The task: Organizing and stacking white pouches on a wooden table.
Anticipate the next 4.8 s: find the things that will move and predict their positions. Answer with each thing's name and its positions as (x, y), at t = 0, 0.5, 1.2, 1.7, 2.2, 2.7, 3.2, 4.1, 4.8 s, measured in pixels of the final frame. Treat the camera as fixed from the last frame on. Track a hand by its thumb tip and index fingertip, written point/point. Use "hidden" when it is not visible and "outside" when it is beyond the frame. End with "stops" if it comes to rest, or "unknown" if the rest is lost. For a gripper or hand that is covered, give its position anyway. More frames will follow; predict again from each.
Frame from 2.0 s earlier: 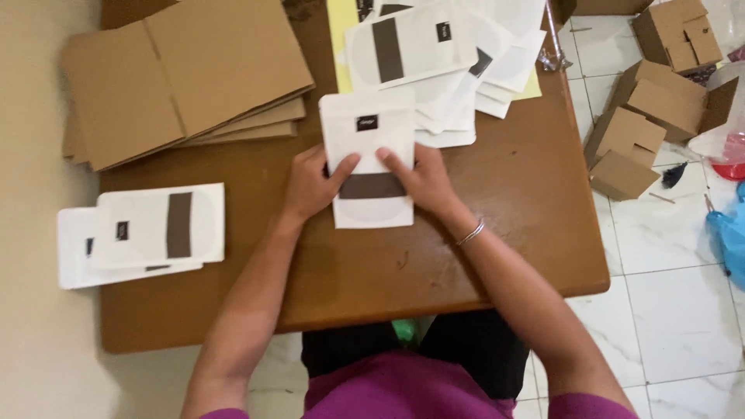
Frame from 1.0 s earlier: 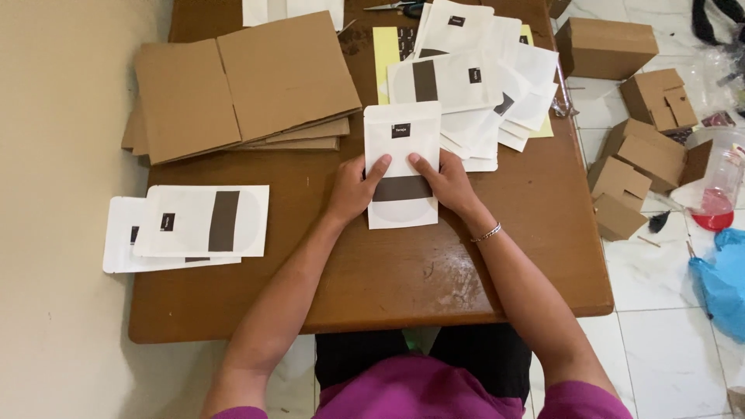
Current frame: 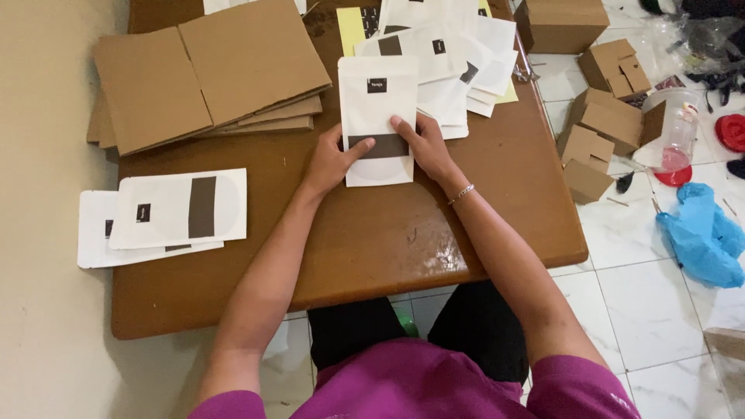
left hand: (375, 140)/(370, 133) (378, 142)/(369, 137) (372, 135)/(370, 131) (368, 126)/(371, 130) (366, 123)/(368, 132) (365, 125)/(367, 133) (366, 125)/(368, 136) (368, 120)/(371, 134) (364, 110)/(367, 132)

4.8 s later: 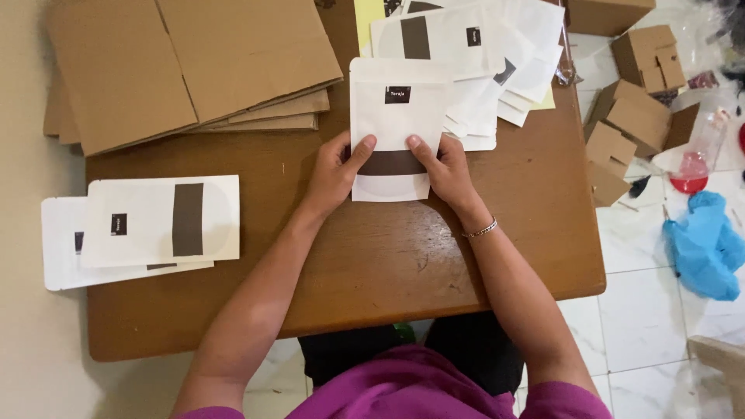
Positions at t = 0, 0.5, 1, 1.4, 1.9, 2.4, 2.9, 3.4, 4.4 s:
white stand-up pouch with window and black label: (395, 135) (387, 124) (391, 106) (396, 115) (394, 126) (389, 124) (386, 105) (385, 90) (380, 87)
left hand: (381, 134)/(382, 157) (376, 143)/(371, 132) (385, 151)/(381, 143) (377, 149)/(380, 148) (370, 142)/(373, 156) (385, 151)/(379, 149) (387, 156)/(379, 145) (383, 145)/(376, 143) (373, 143)/(365, 114)
right hand: (410, 138)/(417, 159) (390, 154)/(405, 162) (390, 150)/(398, 158) (401, 154)/(405, 160) (399, 151)/(400, 163) (393, 159)/(398, 163) (399, 151)/(404, 160) (401, 144)/(404, 161) (407, 144)/(406, 132)

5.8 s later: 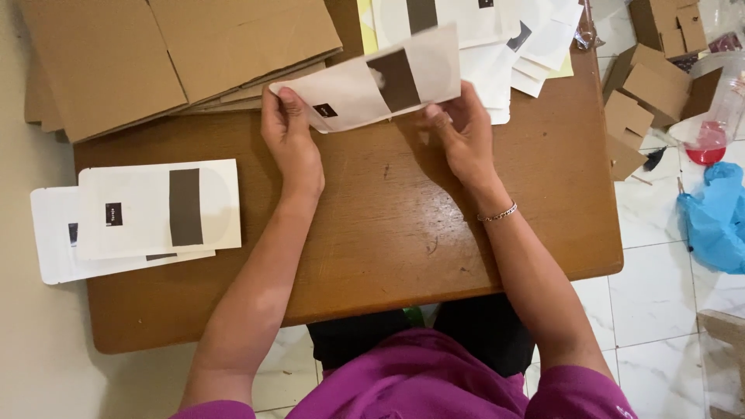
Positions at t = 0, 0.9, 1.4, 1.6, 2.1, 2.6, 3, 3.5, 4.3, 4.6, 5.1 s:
white stand-up pouch with window and black label: (369, 88) (439, 113) (407, 88) (411, 83) (404, 90) (387, 91) (373, 99) (360, 109) (362, 108) (371, 115) (389, 110)
left hand: (284, 90)/(297, 111) (395, 141)/(391, 136) (367, 118)/(363, 113) (375, 116)/(369, 107) (356, 103)/(351, 94) (355, 100)/(362, 98) (363, 108)/(348, 82) (362, 107)/(341, 81) (341, 95)/(334, 73) (324, 109)/(341, 78) (340, 105)/(347, 97)
right hand: (429, 110)/(432, 90) (526, 113)/(518, 95) (423, 115)/(425, 104) (435, 113)/(438, 107) (436, 109)/(432, 108) (432, 111)/(425, 104) (423, 122)/(417, 113) (413, 134)/(405, 119) (410, 135)/(407, 133) (412, 135)/(415, 133) (418, 127)/(420, 125)

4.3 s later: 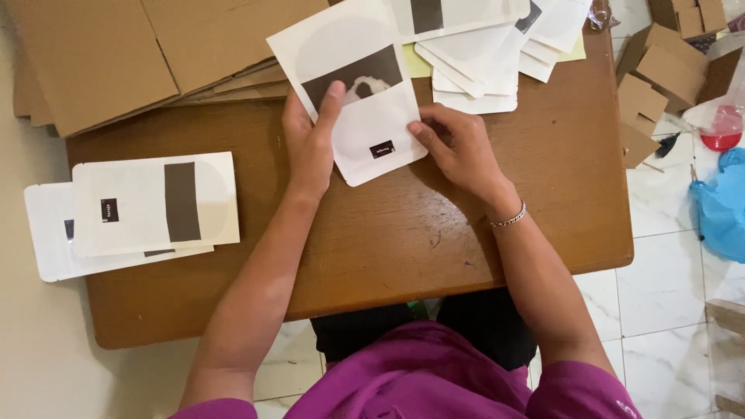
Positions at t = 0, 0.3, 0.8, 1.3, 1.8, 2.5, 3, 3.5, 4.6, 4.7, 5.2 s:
white stand-up pouch with window and black label: (361, 98) (370, 105) (390, 100) (390, 92) (389, 97) (396, 84) (388, 92) (380, 89) (410, 118) stops
left hand: (338, 85)/(330, 61) (319, 100)/(338, 66) (336, 95)/(344, 87) (315, 98)/(329, 77) (309, 93)/(324, 75) (291, 94)/(315, 76) (288, 94)/(313, 78) (355, 96)/(354, 80) (389, 115)/(389, 104) stops
right hand: (412, 126)/(409, 123) (413, 126)/(417, 123) (420, 117)/(423, 115) (421, 114)/(426, 121) (421, 113)/(429, 121) (423, 114)/(428, 122) (421, 114)/(427, 123) (423, 117)/(420, 113) (431, 112)/(434, 127) (434, 113)/(437, 127) (446, 107)/(441, 101)

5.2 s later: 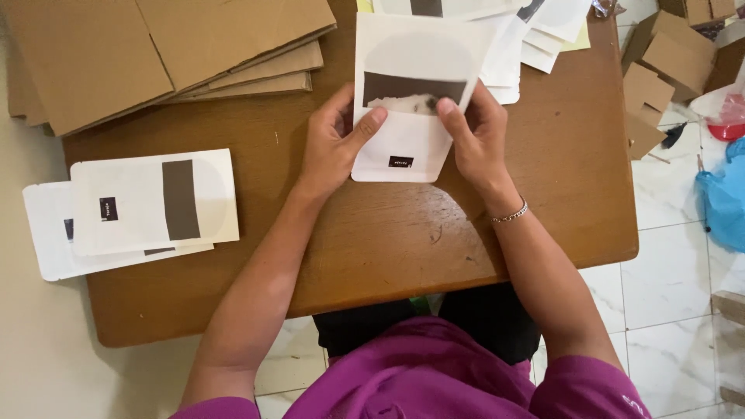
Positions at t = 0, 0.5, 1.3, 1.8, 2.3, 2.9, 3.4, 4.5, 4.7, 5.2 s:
white stand-up pouch with window and black label: (410, 112) (396, 113) (405, 125) (412, 134) (408, 129) (378, 98) (393, 81) (369, 98) (363, 103) (361, 102)
left hand: (387, 108)/(390, 92) (348, 98)/(361, 96) (395, 122)/(388, 115) (405, 129)/(400, 118) (393, 123)/(386, 122) (341, 105)/(340, 76) (332, 87)/(340, 71) (362, 99)/(355, 112) (354, 94)/(344, 117) (321, 83)/(324, 115)
right hand: (446, 99)/(441, 93) (456, 107)/(448, 89) (429, 122)/(435, 123) (421, 122)/(434, 132) (432, 109)/(414, 110) (419, 107)/(424, 108) (429, 101)/(430, 104) (414, 112)/(413, 109) (410, 117)/(407, 115) (408, 118)/(406, 115)

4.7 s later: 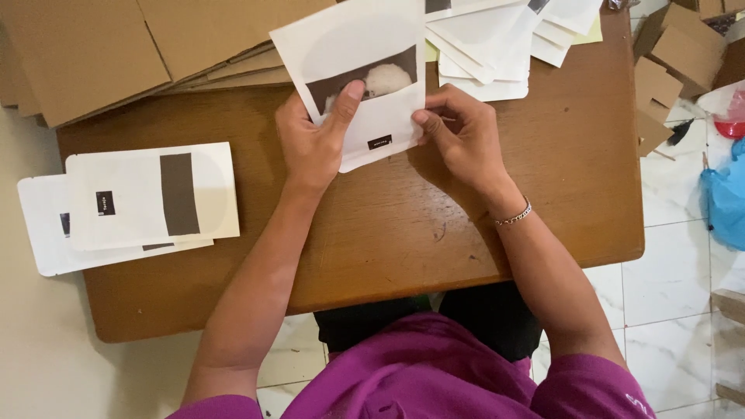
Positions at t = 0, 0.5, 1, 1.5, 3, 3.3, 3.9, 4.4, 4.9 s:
white stand-up pouch with window and black label: (368, 97) (366, 96) (390, 80) (425, 98) (406, 93) (409, 84) (398, 70) (411, 95) (414, 111)
left hand: (359, 88)/(348, 111) (325, 76)/(328, 109) (301, 92)/(308, 35) (296, 79)/(322, 49) (281, 78)/(321, 55) (290, 77)/(326, 57) (338, 73)/(338, 68) (353, 82)/(354, 77) (360, 94)/(358, 101)
right hand: (416, 112)/(413, 110) (414, 113)/(412, 110) (430, 105)/(435, 106) (437, 93)/(440, 101) (448, 97)/(447, 114) (440, 97)/(449, 110) (437, 95)/(438, 78) (474, 83)/(477, 89) (471, 93)/(469, 94)

